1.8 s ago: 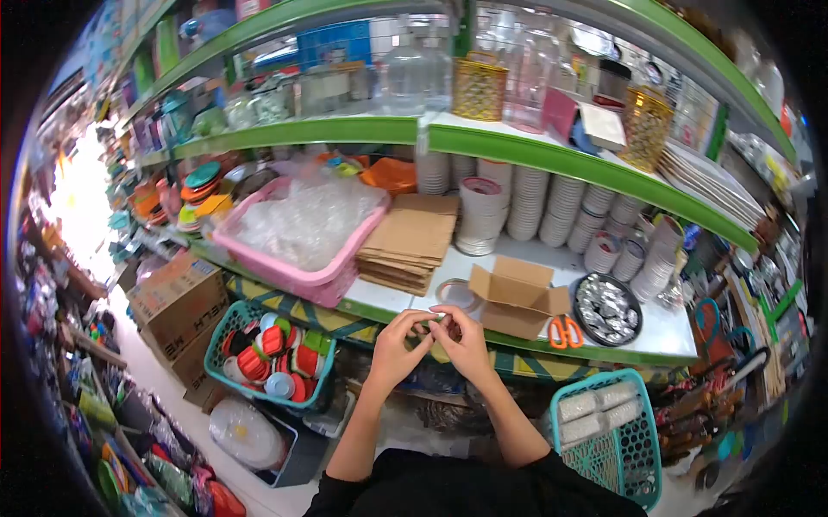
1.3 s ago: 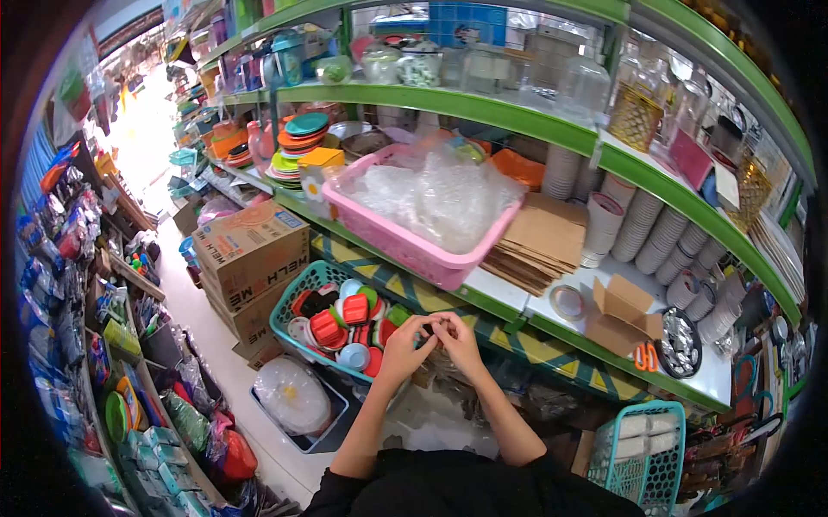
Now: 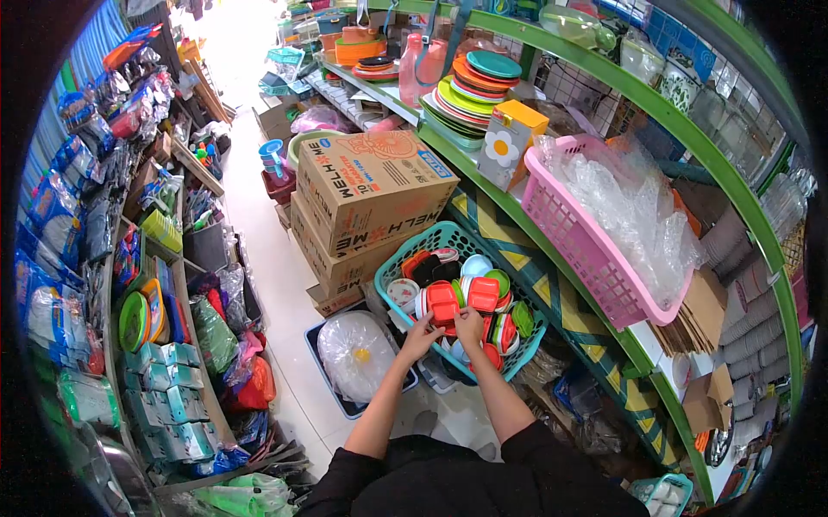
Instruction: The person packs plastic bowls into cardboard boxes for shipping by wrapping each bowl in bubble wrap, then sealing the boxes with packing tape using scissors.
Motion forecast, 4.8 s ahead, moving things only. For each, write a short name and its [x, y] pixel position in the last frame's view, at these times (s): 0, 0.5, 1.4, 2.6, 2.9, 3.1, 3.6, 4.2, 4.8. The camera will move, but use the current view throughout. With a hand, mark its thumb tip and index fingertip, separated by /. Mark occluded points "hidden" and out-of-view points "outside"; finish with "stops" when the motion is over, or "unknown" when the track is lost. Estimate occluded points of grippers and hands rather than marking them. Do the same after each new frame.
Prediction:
red two-compartment plastic dish: [442, 301] [446, 304] [606, 324] [742, 387] [722, 389] [709, 396] [702, 399] stops
left hand: [443, 327]/[432, 310] [447, 332]/[439, 314] [593, 333]/[588, 309] [742, 382]/[745, 371] [718, 384]/[726, 369] [706, 390]/[709, 380] [702, 386]/[701, 383] [707, 383]/[704, 383] [707, 396]/[710, 389]
right hand: [454, 311]/[460, 313] [464, 318]/[467, 318] [629, 345]/[631, 342] [746, 401]/[747, 397] [730, 401]/[730, 399] [716, 408]/[717, 407] [710, 411]/[712, 410] [708, 405]/[708, 406] [722, 400]/[725, 396]

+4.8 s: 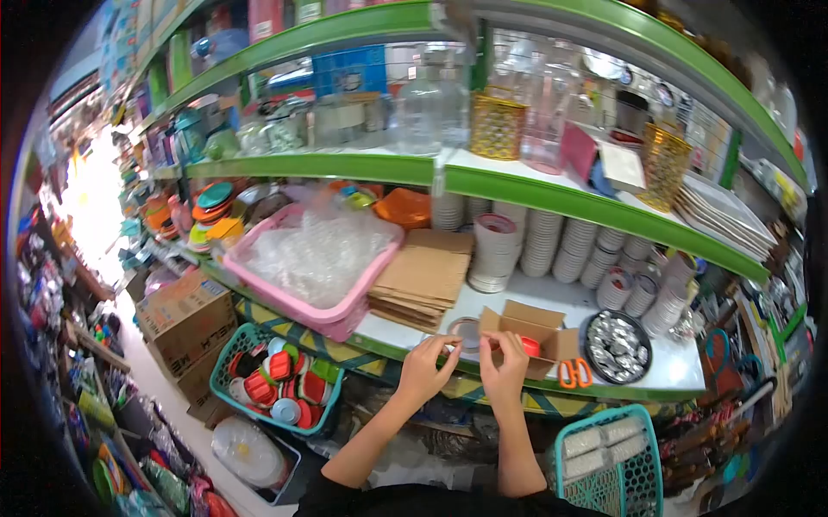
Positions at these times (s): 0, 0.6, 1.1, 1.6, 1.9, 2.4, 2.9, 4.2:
red two-compartment plastic dish: [260, 388] [260, 388] [260, 388] [257, 383] [258, 382] [234, 363] [220, 335] [515, 324]
left hand: [458, 349]/[457, 340] [279, 382]/[276, 376] [252, 396]/[247, 390] [256, 394]/[254, 390] [256, 394]/[256, 389] [229, 378]/[220, 370] [206, 349]/[207, 336] [499, 337]/[486, 305]
right hand: [483, 342]/[485, 335] [289, 373]/[288, 365] [268, 387]/[268, 386] [267, 386]/[272, 386] [272, 386]/[276, 386] [250, 369]/[252, 367] [232, 337]/[234, 334] [538, 337]/[550, 318]

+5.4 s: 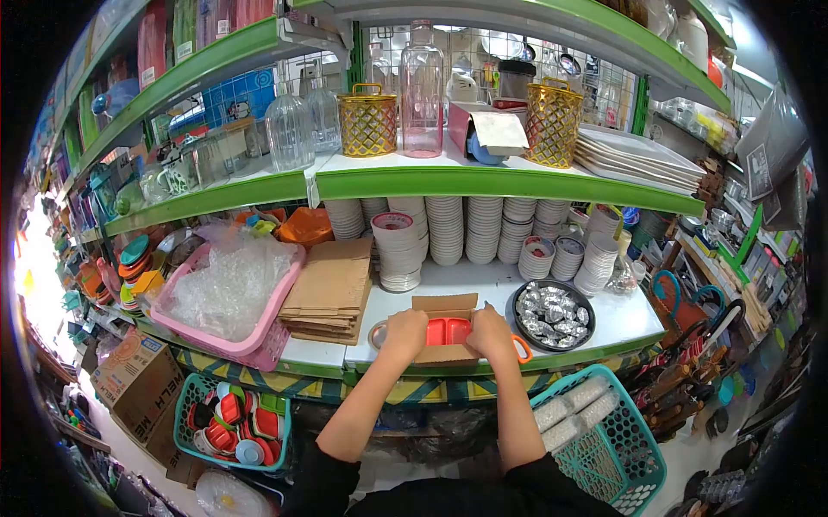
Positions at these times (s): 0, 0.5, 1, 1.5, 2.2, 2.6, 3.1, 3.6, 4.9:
red two-compartment plastic dish: [220, 434] [220, 434] [220, 434] [220, 434] [220, 434] [217, 431] [209, 427] [164, 392] [423, 291]
left hand: [419, 334]/[414, 329] [419, 323]/[420, 325] [371, 357]/[366, 341] [245, 412]/[236, 399] [215, 443]/[210, 440] [216, 443]/[217, 438] [210, 441]/[209, 433] [165, 417]/[156, 405] [398, 297]/[389, 281]
right hand: [474, 334]/[476, 326] [467, 332]/[473, 320] [388, 348]/[392, 334] [243, 403]/[239, 393] [227, 432]/[230, 430] [228, 435]/[233, 434] [223, 426]/[222, 422] [175, 396]/[176, 392] [456, 296]/[453, 289]

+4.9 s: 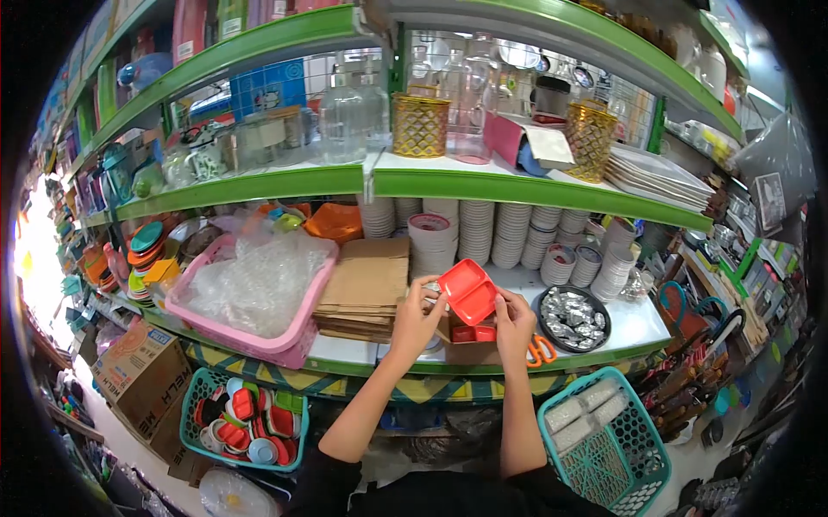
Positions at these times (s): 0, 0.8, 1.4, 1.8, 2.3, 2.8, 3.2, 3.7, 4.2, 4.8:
red two-compartment plastic dish: [468, 291] [478, 324] [473, 333] [472, 331] [478, 327] stops
red two-compartment plastic dish: [232, 434] [232, 434] [232, 434] [232, 434] [232, 434] [232, 434] [232, 434] [228, 432] [229, 434] [171, 417]
left hand: [447, 295]/[437, 280] [457, 329]/[452, 318] [454, 337]/[446, 329] [455, 330]/[445, 326] [421, 335]/[419, 322] [257, 399]/[247, 385] [225, 434]/[212, 424] [217, 436]/[218, 429] [221, 438]/[224, 435] [163, 421]/[161, 409]
right hand: [499, 297]/[495, 290] [497, 309]/[497, 306] [489, 327]/[492, 324] [491, 319]/[494, 317] [433, 334]/[434, 329] [256, 393]/[254, 384] [225, 427]/[222, 422] [230, 443]/[230, 437] [231, 444]/[229, 440] [181, 423]/[176, 420]

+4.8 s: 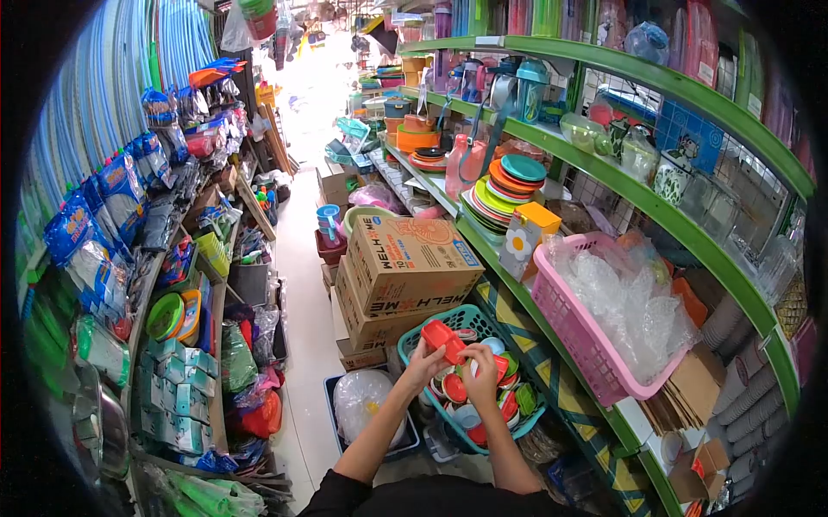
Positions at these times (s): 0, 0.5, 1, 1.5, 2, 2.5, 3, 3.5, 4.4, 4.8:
small open cardboard box: [699, 473] [699, 473] [699, 473] [699, 473] [699, 473] [699, 473] [699, 473] [701, 475] [714, 480] [716, 479]
red two-compartment plastic dish: [444, 341] [479, 353] [617, 381] [699, 443] [716, 461] [706, 468] [698, 472] [706, 475] stops
left hand: [440, 344]/[441, 327] [500, 389]/[469, 321] [610, 411]/[605, 342] [690, 444]/[702, 411] [707, 455]/[720, 434] [702, 460]/[711, 447] [693, 464]/[701, 452] [694, 482]/[715, 444] [690, 495]/[721, 454] [691, 496]/[722, 455]
right hand: [462, 363]/[460, 356] [509, 353]/[505, 340] [645, 388]/[648, 387] [713, 450]/[713, 450] [722, 473]/[728, 468] [707, 479]/[710, 478] [700, 484]/[704, 481] [707, 483]/[708, 482] [708, 506]/[711, 505] [701, 515]/[702, 516]

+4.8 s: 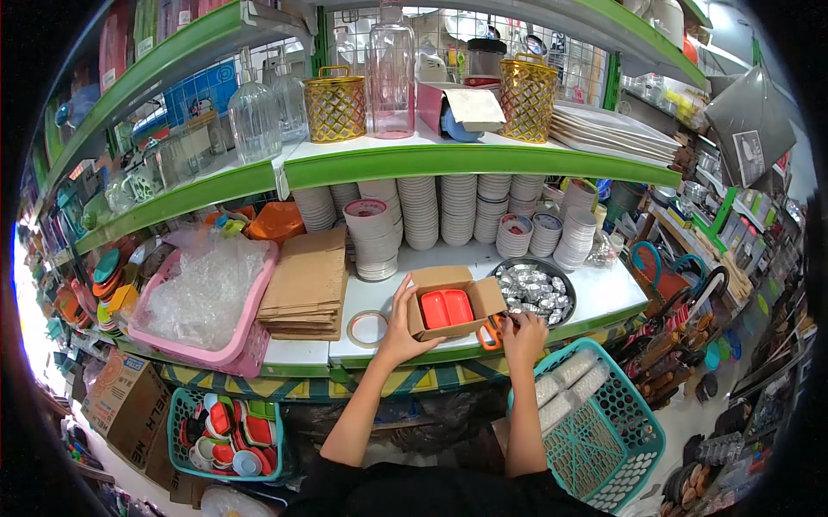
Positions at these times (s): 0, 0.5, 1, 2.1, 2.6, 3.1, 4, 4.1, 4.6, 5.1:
small fluted silver tart mold: hidden hidden [510, 309] [517, 300] [469, 297] [456, 310] [457, 314] stops
small fluted silver tart mold: hidden hidden hidden hidden hidden hidden [508, 308] [509, 307] [453, 310] [458, 313]
right hand: [509, 320]/[515, 317] [531, 322]/[536, 324] [512, 311]/[512, 301] [514, 300]/[518, 299] [476, 306]/[479, 303] [460, 316]/[463, 313] [508, 312]/[511, 308] [510, 309]/[513, 304] [464, 313]/[459, 310] [515, 295]/[512, 288]

